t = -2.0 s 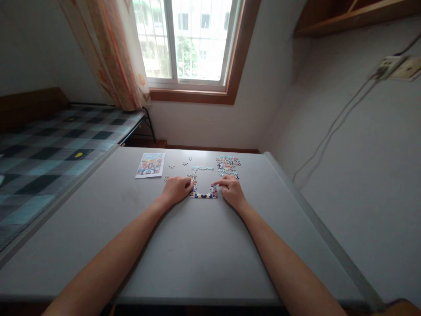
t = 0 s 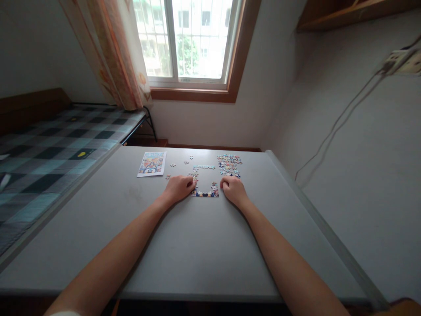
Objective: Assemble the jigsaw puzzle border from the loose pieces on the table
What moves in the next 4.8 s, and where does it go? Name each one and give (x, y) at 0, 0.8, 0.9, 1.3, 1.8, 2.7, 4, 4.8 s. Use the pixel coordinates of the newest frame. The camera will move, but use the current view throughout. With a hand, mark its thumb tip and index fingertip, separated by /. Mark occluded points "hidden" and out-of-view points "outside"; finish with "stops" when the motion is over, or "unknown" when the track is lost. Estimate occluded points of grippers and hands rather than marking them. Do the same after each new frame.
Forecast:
small orange-toned jigsaw piece: (168, 177) (168, 177) (168, 177) (168, 177) (169, 176) (170, 172) (186, 174) (206, 181)
left hand: (196, 182)/(190, 188) (195, 182)/(190, 188) (195, 182)/(190, 188) (196, 181)/(190, 188) (176, 176)/(168, 175) (176, 174)/(172, 171) (186, 174)/(186, 175) (205, 183)/(205, 182)
right hand: (225, 183)/(220, 189) (225, 183)/(220, 188) (225, 183)/(220, 188) (226, 183)/(220, 188) (226, 184)/(221, 188) (225, 184)/(220, 188) (226, 183)/(220, 186) (211, 182)/(207, 181)

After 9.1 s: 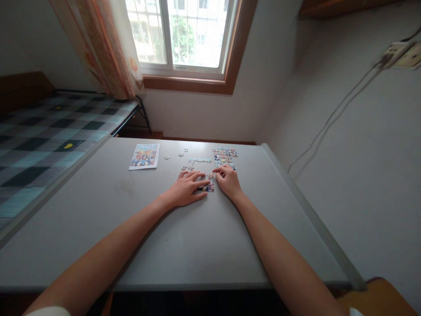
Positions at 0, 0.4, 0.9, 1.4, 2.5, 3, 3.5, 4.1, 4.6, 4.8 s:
left hand: (206, 194)/(212, 184) (207, 194)/(212, 184) (206, 194)/(212, 184) (206, 194)/(212, 184) (206, 194)/(212, 184) (206, 194)/(212, 184) (206, 194)/(212, 184) (205, 189)/(211, 178) (196, 179)/(197, 173) (197, 179)/(197, 175)

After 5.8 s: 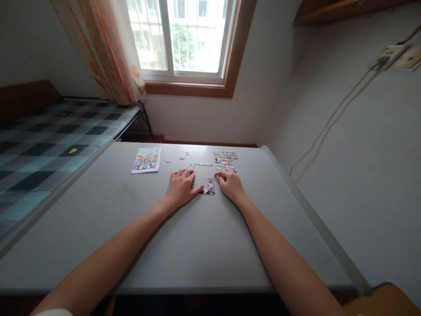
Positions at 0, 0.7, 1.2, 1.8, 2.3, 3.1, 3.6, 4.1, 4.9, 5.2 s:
small dark blue jigsaw piece: (182, 159) (182, 159) (182, 159) (182, 159) (180, 163) (177, 169) (179, 169) (203, 180) stops
left hand: (202, 186)/(197, 177) (202, 185)/(197, 177) (192, 174)/(191, 169) (180, 171)/(185, 159) (185, 171)/(184, 161) (179, 170)/(177, 169) (179, 171)/(177, 170) (203, 179)/(203, 180) stops
right hand: (221, 176)/(214, 176) (221, 176)/(214, 177) (221, 176)/(214, 177) (221, 176)/(214, 177) (221, 176)/(214, 177) (221, 176)/(214, 177) (221, 176)/(214, 177) (208, 177)/(204, 176) stops

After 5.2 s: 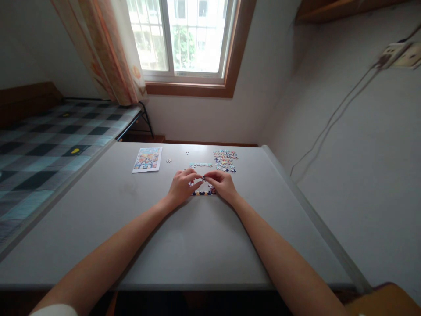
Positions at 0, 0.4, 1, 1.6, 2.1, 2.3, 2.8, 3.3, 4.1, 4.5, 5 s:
small dark blue jigsaw piece: (203, 178) (203, 175) (203, 176) (203, 177) (202, 177) (202, 176) (204, 178) (216, 170) (213, 176) stops
left hand: (202, 182)/(202, 179) (200, 179)/(200, 177) (201, 180)/(201, 178) (200, 180)/(202, 178) (200, 180)/(201, 177) (199, 179)/(201, 176) (202, 181)/(205, 178) (198, 182)/(197, 168) (198, 184)/(198, 173) (197, 182)/(198, 173) (209, 199)/(215, 188)
right hand: (205, 178)/(204, 177) (206, 177)/(206, 176) (205, 178)/(206, 178) (204, 179)/(206, 181) (204, 179)/(206, 181) (206, 176)/(206, 178) (205, 178)/(204, 177) (218, 170)/(213, 166) (214, 174)/(211, 175) stops

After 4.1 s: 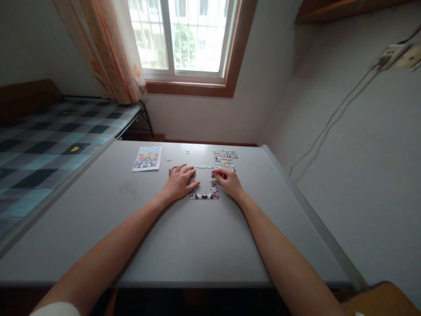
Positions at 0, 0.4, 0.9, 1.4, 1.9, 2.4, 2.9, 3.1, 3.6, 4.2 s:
left hand: (198, 183)/(198, 172) (197, 181)/(198, 172) (209, 197)/(215, 187) stops

